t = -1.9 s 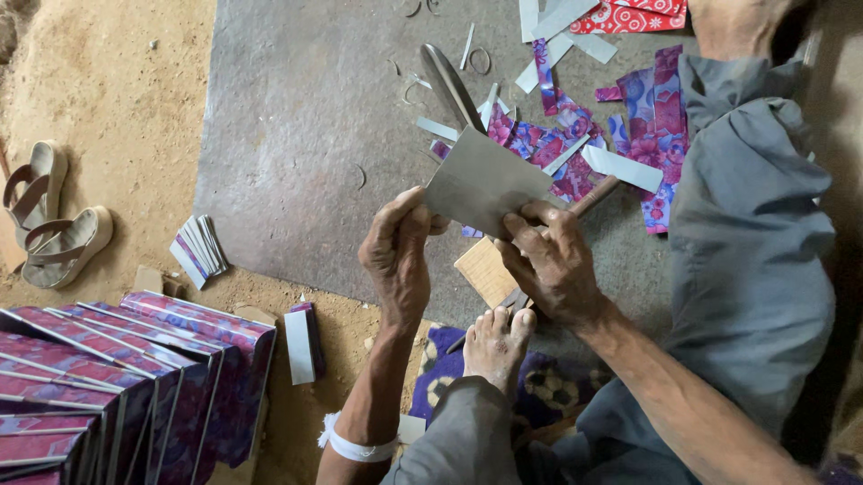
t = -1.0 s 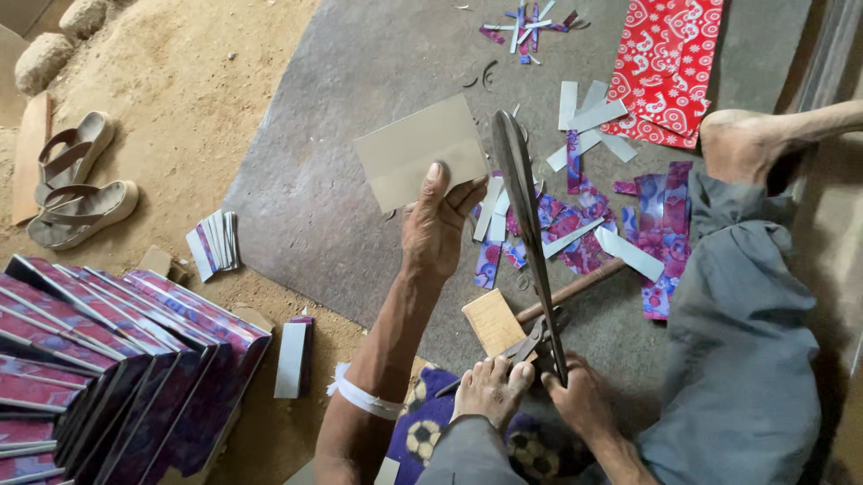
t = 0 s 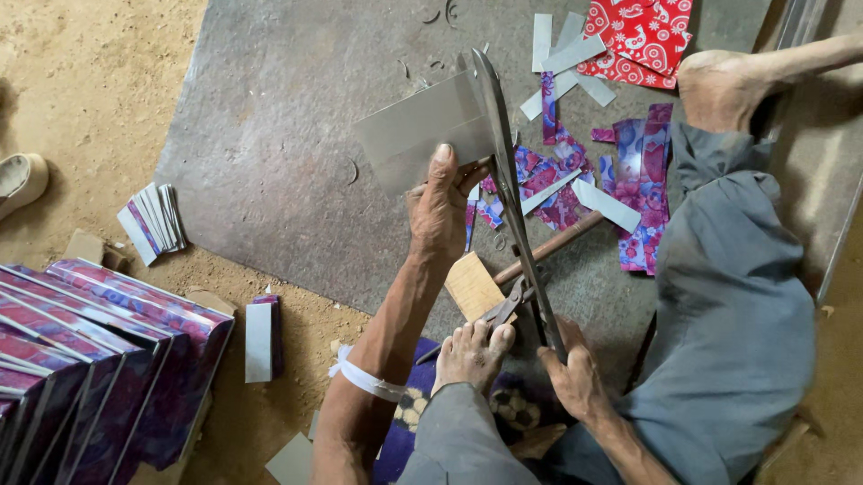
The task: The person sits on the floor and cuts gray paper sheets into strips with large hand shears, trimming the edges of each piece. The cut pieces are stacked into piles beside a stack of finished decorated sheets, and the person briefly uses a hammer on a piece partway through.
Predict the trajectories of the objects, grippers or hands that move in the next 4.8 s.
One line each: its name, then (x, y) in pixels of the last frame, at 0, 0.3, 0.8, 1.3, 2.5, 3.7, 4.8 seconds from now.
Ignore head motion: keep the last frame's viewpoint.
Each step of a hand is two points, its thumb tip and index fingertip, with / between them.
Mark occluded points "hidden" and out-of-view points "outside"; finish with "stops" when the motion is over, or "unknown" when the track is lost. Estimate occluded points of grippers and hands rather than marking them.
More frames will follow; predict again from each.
large metal hand shears: (516, 209) (510, 202) (510, 197) (494, 148) (505, 207) (512, 212) (514, 197)
gray rectangular sheet: (423, 132) (422, 133) (423, 132) (482, 220) (460, 52) (472, 133) (368, 252)
left hand: (445, 156)/(465, 149) (443, 156)/(464, 150) (444, 159)/(464, 152) (477, 248)/(487, 230) (439, 72)/(386, 21) (465, 143)/(422, 96) (378, 268)/(350, 243)
right hand: (542, 350)/(545, 317) (527, 336)/(531, 312) (523, 320)/(522, 318) (543, 338)/(546, 314) (536, 344)/(540, 307) (527, 334)/(532, 299) (491, 177)/(511, 162)

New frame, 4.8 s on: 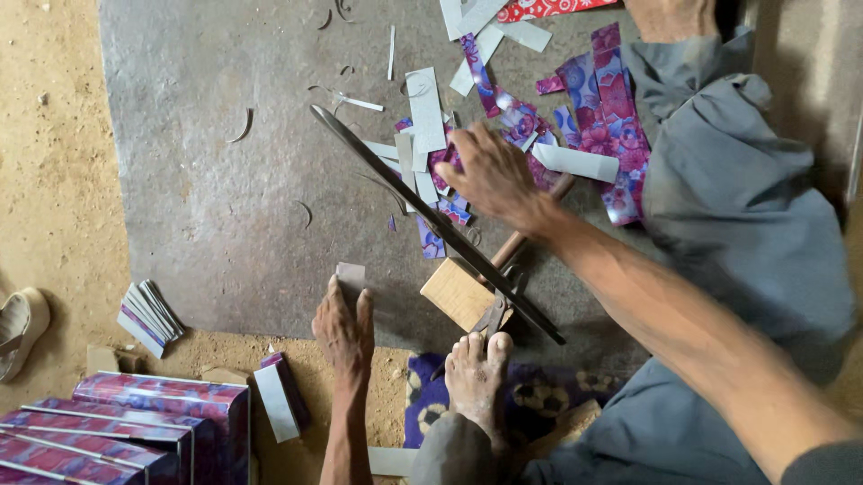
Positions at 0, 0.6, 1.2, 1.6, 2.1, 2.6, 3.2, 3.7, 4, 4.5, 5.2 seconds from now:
large metal hand shears: (438, 225) (438, 225) (438, 225) (438, 225) (438, 225) (464, 200) (460, 208) (459, 189) (459, 202) stops
gray rectangular sheet: (351, 279) (380, 291) (451, 262) (491, 254) (440, 229) (303, 92) (341, 116) (346, 122) (362, 144) (391, 173) (330, 275)
wide gray strip: (426, 108) (419, 93) (500, 166) (498, 260) (439, 237) (304, 96) (341, 121) (345, 127) (361, 150) (390, 180) hidden
left hand: (365, 292)/(330, 276) (368, 300)/(373, 293) (435, 275)/(432, 252) (482, 264)/(459, 213) (417, 243)/(370, 180) (289, 101)/(219, 43) (334, 135)/(261, 81) (333, 135)/(272, 83) (353, 162)/(292, 108) (385, 189)/(330, 137) (344, 285)/(321, 273)
right hand: (441, 166)/(458, 142) (426, 123)/(435, 97) (529, 184)/(528, 179) (537, 297)/(530, 246) (525, 317)/(528, 246) (539, 309)/(535, 279) (538, 323)/(530, 281) (520, 297)/(520, 293) (532, 316)/(529, 280) (520, 302)/(520, 296) (516, 299)/(520, 296)

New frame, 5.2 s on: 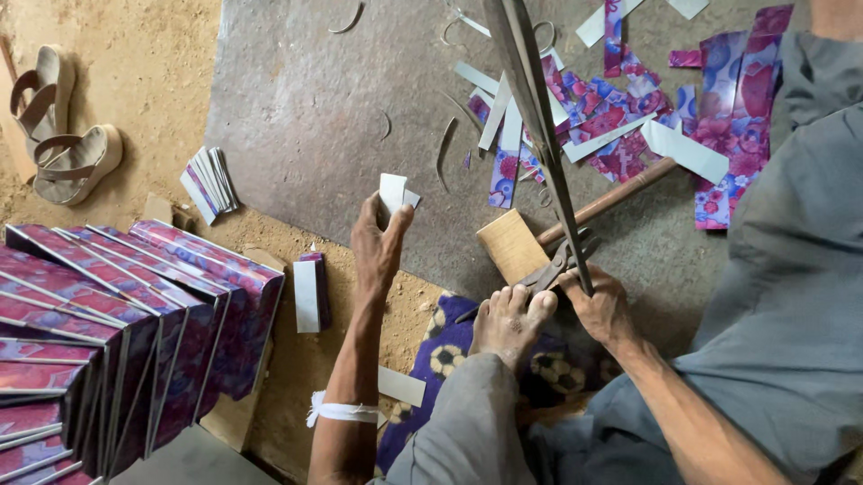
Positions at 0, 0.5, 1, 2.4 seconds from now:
large metal hand shears: (549, 155) (573, 119) (608, 242) (559, 148)
small shiny gray sheet: hidden hidden (358, 397) (565, 288)
left hand: (404, 209)/(383, 192) (405, 276)/(384, 262) (370, 400)/(350, 405) (524, 253)/(520, 204)
right hand: (563, 277)/(567, 276) (571, 261)/(571, 266) (591, 255)/(599, 254) (628, 256)/(630, 219)

